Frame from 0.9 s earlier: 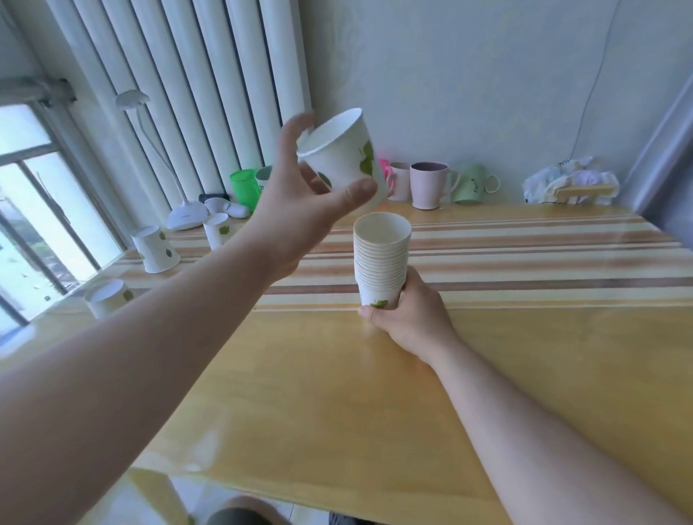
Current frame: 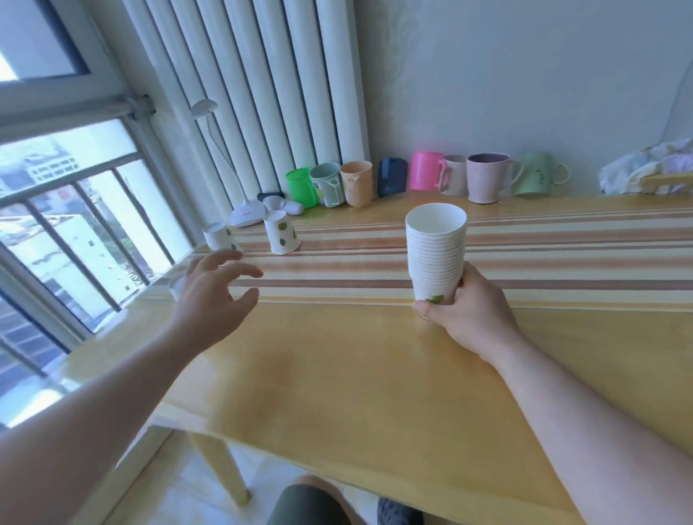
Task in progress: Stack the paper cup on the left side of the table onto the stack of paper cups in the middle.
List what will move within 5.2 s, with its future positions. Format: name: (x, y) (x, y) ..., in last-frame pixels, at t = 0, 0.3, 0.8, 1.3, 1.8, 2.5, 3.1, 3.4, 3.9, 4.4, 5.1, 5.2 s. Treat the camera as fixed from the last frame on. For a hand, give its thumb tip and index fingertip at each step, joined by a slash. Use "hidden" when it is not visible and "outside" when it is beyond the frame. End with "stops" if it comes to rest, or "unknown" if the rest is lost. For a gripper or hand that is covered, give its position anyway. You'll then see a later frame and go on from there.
white paper cup with green leaf print: (182, 285) (197, 300) (355, 290) (342, 192) (402, 207) hidden hidden hidden hidden hidden hidden hidden
white paper cup with green leaf print: (281, 232) (281, 232) (281, 232) (281, 232) (281, 232) (281, 232) (273, 236) (267, 257) (254, 183) (299, 199) hidden hidden
white paper cup with green leaf print: (221, 239) (221, 239) (221, 239) (221, 239) (221, 239) (221, 239) (221, 239) (221, 239) (221, 239) (221, 239) (222, 234) (239, 232)
stack of white paper cups: (435, 255) (390, 274) (415, 266) (415, 265) (411, 272) (335, 238) (324, 247) (323, 247) (320, 249) (323, 254) (320, 245) (321, 246)
left hand: (256, 293)/(261, 276) (215, 302)/(187, 266) (370, 308)/(340, 286) (380, 221)/(360, 199) (417, 233)/(392, 179) (294, 246)/(295, 229) (282, 241)/(259, 226) (267, 279)/(255, 247) (257, 188)/(281, 197) (311, 219)/(313, 198) (234, 242)/(221, 234) (255, 235)/(233, 227)
right hand: (414, 304)/(437, 280) (380, 329)/(394, 300) (396, 318)/(417, 295) (395, 318)/(414, 293) (395, 317)/(413, 290) (322, 287)/(339, 258) (310, 292)/(330, 273) stops

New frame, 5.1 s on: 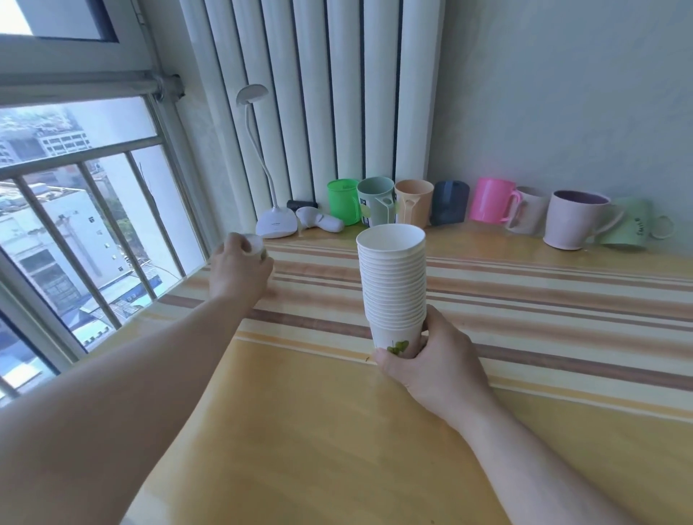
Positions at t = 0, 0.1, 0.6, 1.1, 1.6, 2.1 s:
white paper cup with green leaf print: (253, 250) (277, 251) (349, 296) (393, 193) hidden hidden
stack of white paper cups: (393, 290) (393, 290) (399, 292) (398, 297) (449, 288) outside
left hand: (268, 261)/(252, 249) (296, 258)/(270, 244) (351, 324)/(351, 302) (415, 243)/(399, 201) (495, 308)/(441, 247) outside
right hand: (376, 356)/(398, 332) (376, 355)/(398, 332) (377, 356)/(399, 333) (379, 357)/(402, 329) (425, 361)/(436, 323) (650, 404)/(655, 369)

